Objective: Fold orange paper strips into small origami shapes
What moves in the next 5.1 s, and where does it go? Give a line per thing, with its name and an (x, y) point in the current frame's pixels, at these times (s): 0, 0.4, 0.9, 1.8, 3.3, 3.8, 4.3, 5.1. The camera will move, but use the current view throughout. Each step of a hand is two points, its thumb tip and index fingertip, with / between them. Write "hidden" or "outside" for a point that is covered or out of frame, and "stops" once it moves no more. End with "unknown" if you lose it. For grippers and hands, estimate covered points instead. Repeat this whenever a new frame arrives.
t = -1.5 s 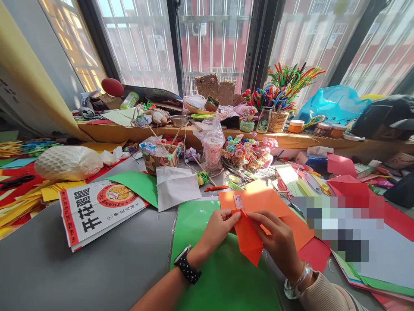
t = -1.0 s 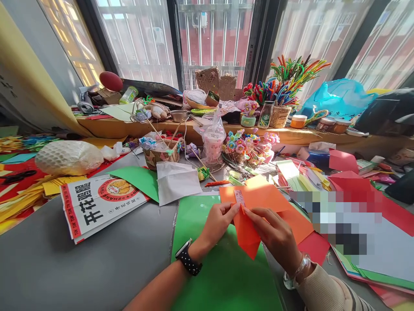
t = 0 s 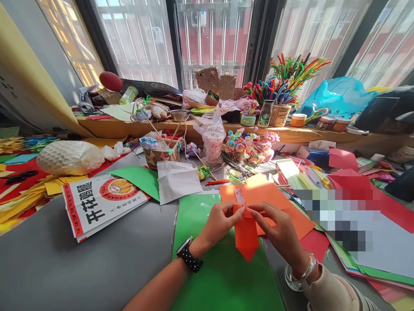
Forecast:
left hand: (245, 209)/(244, 219) (248, 214)/(243, 225) (250, 217)/(252, 221) (252, 226)/(251, 231) (246, 211)/(246, 214) (243, 207)/(240, 198) (246, 209)/(242, 198) (247, 212)/(241, 196)
right hand: (253, 213)/(248, 212) (251, 217)/(255, 228) (253, 214)/(255, 223) (251, 213)/(253, 223) (249, 216)/(247, 221) (251, 216)/(247, 220) (248, 216)/(246, 223) (248, 216)/(247, 225)

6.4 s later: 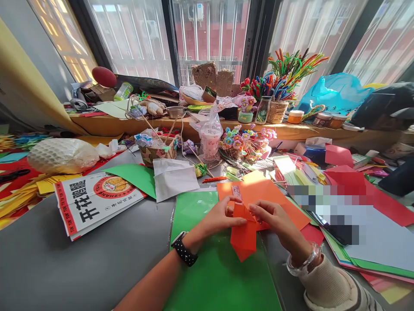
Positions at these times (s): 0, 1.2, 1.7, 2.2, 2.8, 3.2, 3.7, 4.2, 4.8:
folded orange paper strip: (243, 232) (239, 196) (243, 197) (246, 199) (238, 194) stops
left hand: (248, 222)/(243, 204) (240, 203)/(230, 190) (239, 204)/(230, 192) (243, 207)/(234, 194) (239, 202)/(229, 191) (239, 204)/(229, 191) (240, 205)/(231, 191) (241, 204)/(231, 191) (246, 212)/(235, 195)
right hand: (249, 207)/(251, 217) (247, 208)/(252, 219) (244, 212)/(242, 215) (243, 213)/(241, 219) (252, 202)/(248, 207) (249, 212)/(243, 213) (247, 211)/(243, 211) (246, 206)/(244, 210) (246, 209)/(244, 206)

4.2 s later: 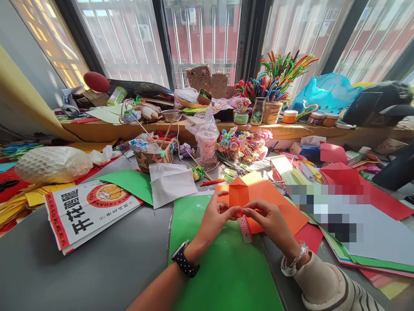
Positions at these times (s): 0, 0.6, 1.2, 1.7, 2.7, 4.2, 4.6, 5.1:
folded orange paper strip: (239, 195) (238, 195) (238, 196) (241, 195) (239, 197) (244, 230) stops
left hand: (240, 207)/(229, 194) (245, 214)/(234, 197) (247, 216)/(238, 200) (239, 208)/(240, 209) (232, 206)/(230, 183) (239, 205)/(240, 212) stops
right hand: (244, 208)/(243, 212) (245, 212)/(243, 208) (245, 209)/(243, 209) (246, 209)/(246, 213) (249, 209)/(247, 190) (250, 210)/(245, 208) (251, 216)/(240, 211) (250, 218)/(241, 213)

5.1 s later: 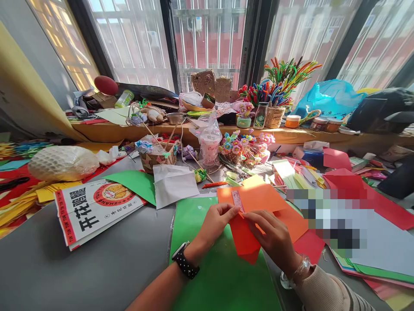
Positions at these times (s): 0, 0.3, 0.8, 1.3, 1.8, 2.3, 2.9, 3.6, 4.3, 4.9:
folded orange paper strip: (245, 236) (245, 236) (243, 237) (243, 236) (245, 240) (246, 239) (245, 237) (245, 240) (244, 242) (243, 250)
left hand: (241, 207)/(242, 217) (241, 206)/(240, 217) (239, 206)/(241, 217) (239, 208)/(241, 218) (244, 212)/(246, 221) (244, 213)/(244, 221) (241, 210)/(244, 219) (242, 212)/(242, 221) (243, 213)/(243, 222) (242, 218)/(238, 228)
right hand: (252, 222)/(242, 216) (252, 223)/(241, 218) (252, 228)/(239, 217) (245, 221)/(243, 215) (243, 224)/(243, 221) (246, 223)/(241, 220) (245, 221)/(239, 218) (245, 219)/(244, 229) (242, 221)/(242, 227) (242, 225)/(245, 238)

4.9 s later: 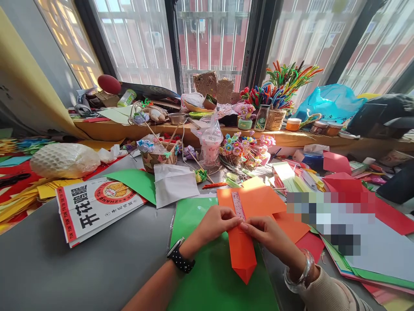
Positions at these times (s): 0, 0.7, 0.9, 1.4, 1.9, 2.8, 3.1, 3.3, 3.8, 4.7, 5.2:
folded orange paper strip: (242, 251) (241, 245) (240, 247) (243, 238) (241, 238) (240, 235) (241, 238) stops
left hand: (242, 220)/(237, 229) (239, 215)/(234, 225) (239, 215)/(234, 225) (238, 214)/(242, 218) (238, 212)/(241, 218) (242, 214)/(243, 220) (242, 219)/(243, 228) (244, 222)/(239, 234) (246, 223)/(245, 228) (247, 222)/(245, 228) (246, 223)/(243, 231)
right hand: (242, 226)/(244, 239) (247, 229)/(240, 225) (247, 233)/(237, 225) (252, 226)/(239, 217) (250, 228)/(238, 218) (249, 226)/(239, 217) (248, 216)/(244, 217) (247, 217)/(241, 218) (248, 215)/(240, 213) (248, 212)/(241, 216) (247, 214)/(242, 218)

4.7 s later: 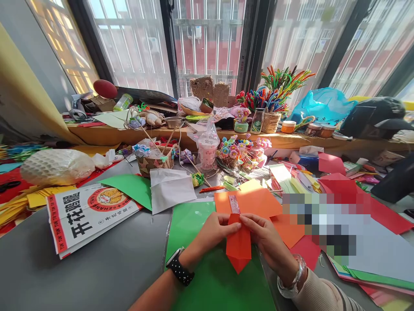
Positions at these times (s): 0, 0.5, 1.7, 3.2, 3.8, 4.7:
folded orange paper strip: (239, 243) (239, 245) (236, 239) (246, 205) (236, 204) (231, 206)
left hand: (243, 226)/(243, 232) (243, 227)/(240, 236) (241, 222)/(240, 228) (234, 209)/(240, 213) (237, 212)/(237, 212) (239, 218)/(235, 209)
right hand: (244, 216)/(238, 220) (244, 217)/(239, 222) (245, 220)/(240, 223) (257, 208)/(257, 209) (246, 216)/(251, 226) (242, 217)/(247, 232)

